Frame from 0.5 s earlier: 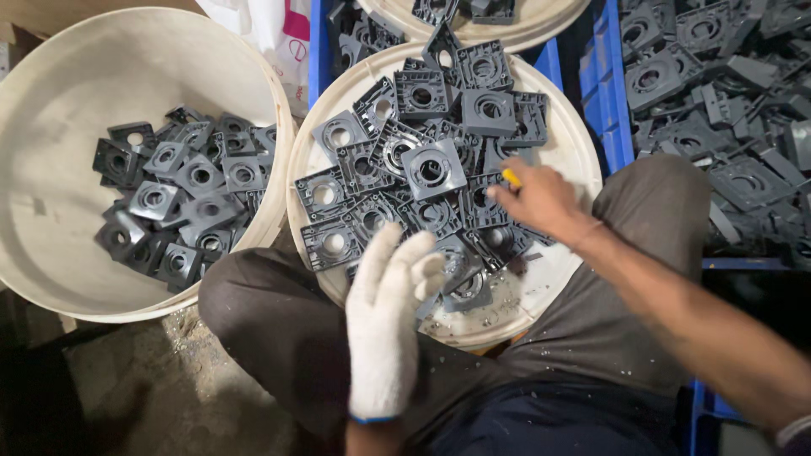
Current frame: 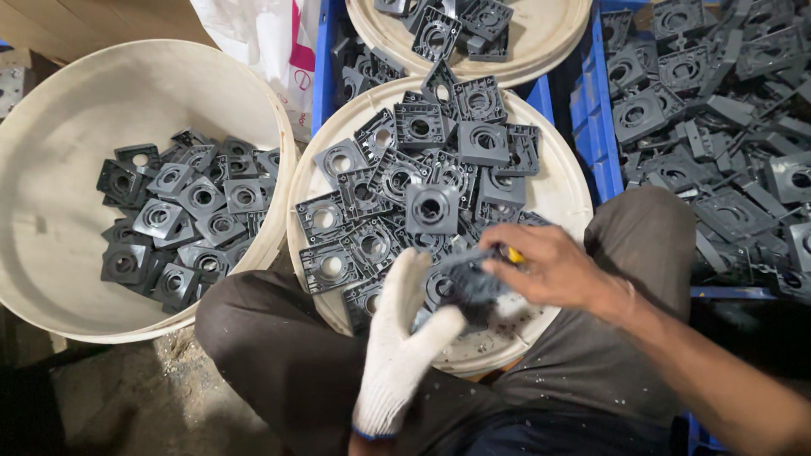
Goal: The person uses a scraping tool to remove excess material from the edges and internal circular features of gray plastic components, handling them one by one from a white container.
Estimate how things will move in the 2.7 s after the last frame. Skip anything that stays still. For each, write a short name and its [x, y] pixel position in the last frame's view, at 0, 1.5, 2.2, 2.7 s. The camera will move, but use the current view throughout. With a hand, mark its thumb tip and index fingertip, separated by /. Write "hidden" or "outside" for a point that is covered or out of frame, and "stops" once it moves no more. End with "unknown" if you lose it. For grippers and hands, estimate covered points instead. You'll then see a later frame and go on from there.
yellow-handled scraping tool: [513, 255] [476, 291] [511, 312] [527, 313]
gray square plastic component: [464, 281] [463, 301] [431, 324] [468, 300]
left hand: [448, 315]/[409, 256] [475, 322]/[442, 256] [428, 316]/[413, 277] [470, 333]/[459, 273]
right hand: [493, 262]/[488, 241] [464, 340]/[485, 290] [454, 364]/[488, 318] [467, 337]/[500, 319]

